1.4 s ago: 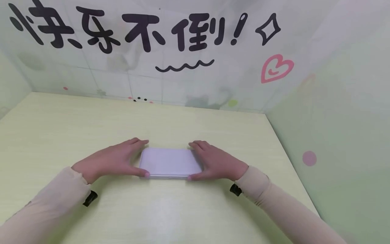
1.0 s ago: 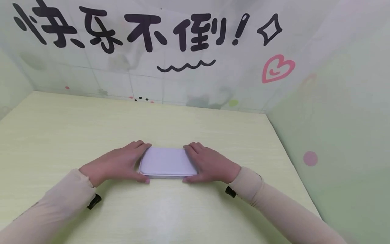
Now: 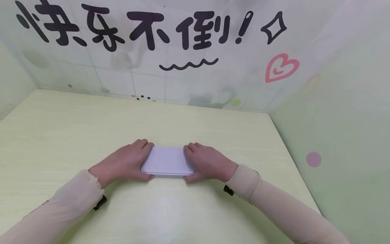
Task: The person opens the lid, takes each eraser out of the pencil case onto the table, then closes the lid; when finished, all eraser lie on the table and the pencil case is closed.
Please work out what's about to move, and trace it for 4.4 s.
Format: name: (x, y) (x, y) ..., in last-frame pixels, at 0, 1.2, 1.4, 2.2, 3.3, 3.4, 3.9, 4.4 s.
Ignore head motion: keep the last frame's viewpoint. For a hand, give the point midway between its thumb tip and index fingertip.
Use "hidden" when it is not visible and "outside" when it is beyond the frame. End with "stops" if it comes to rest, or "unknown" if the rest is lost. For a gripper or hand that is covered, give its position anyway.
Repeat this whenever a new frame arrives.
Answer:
lavender pencil case: (170, 161) (171, 161) (171, 160) (176, 160) (177, 151) stops
left hand: (151, 164) (151, 164) (152, 164) (152, 160) (148, 156) (148, 156) (149, 157) (151, 160)
right hand: (187, 166) (186, 164) (186, 162) (200, 158) (207, 131) (207, 129) (204, 127) (202, 132)

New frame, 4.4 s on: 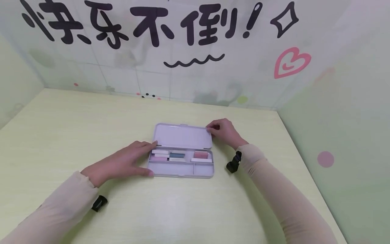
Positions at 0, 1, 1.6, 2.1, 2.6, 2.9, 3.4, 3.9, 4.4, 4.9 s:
dark pink eraser: (200, 155) (200, 155) (200, 155) (200, 155) (199, 155) (200, 155) (202, 155) (204, 149) (216, 129) (221, 123)
right hand: (207, 130) (209, 128) (208, 138) (199, 160) (199, 160) (199, 159) (200, 160) (206, 149) (220, 129) (225, 124)

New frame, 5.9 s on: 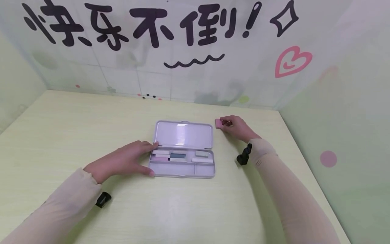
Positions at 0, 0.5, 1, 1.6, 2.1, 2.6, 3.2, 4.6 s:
long white eraser: (202, 160) (202, 160) (202, 160) (202, 160) (202, 160) hidden hidden (210, 145)
right hand: (221, 124) (222, 124) (222, 124) (220, 125) (202, 160) (203, 163) (204, 163) (212, 146)

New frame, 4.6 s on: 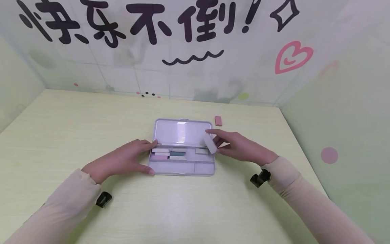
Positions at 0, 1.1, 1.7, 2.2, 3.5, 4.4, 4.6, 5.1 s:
long white eraser: (210, 143) (230, 122) stops
right hand: (212, 144) (234, 121) (234, 121) (233, 122) (234, 122) (204, 150) (201, 154) (201, 157)

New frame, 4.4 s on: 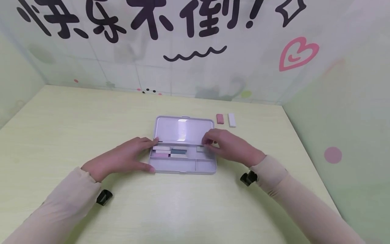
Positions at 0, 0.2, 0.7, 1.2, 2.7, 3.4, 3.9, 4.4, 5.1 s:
small grey-green eraser: (201, 149) (201, 149) (202, 153) (202, 153) (203, 152) (221, 131) (243, 122) stops
right hand: (205, 148) (203, 152) (202, 156) (202, 155) (204, 155) (222, 132) (244, 122) stops

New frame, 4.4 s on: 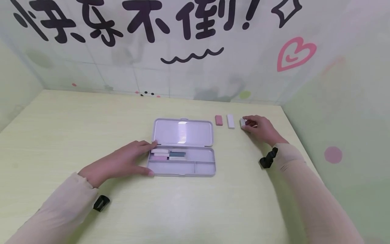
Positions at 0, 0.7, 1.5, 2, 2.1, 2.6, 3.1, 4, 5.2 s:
right hand: (245, 123) (245, 123) (245, 122) (247, 119) (246, 117) (211, 125) (181, 151) stops

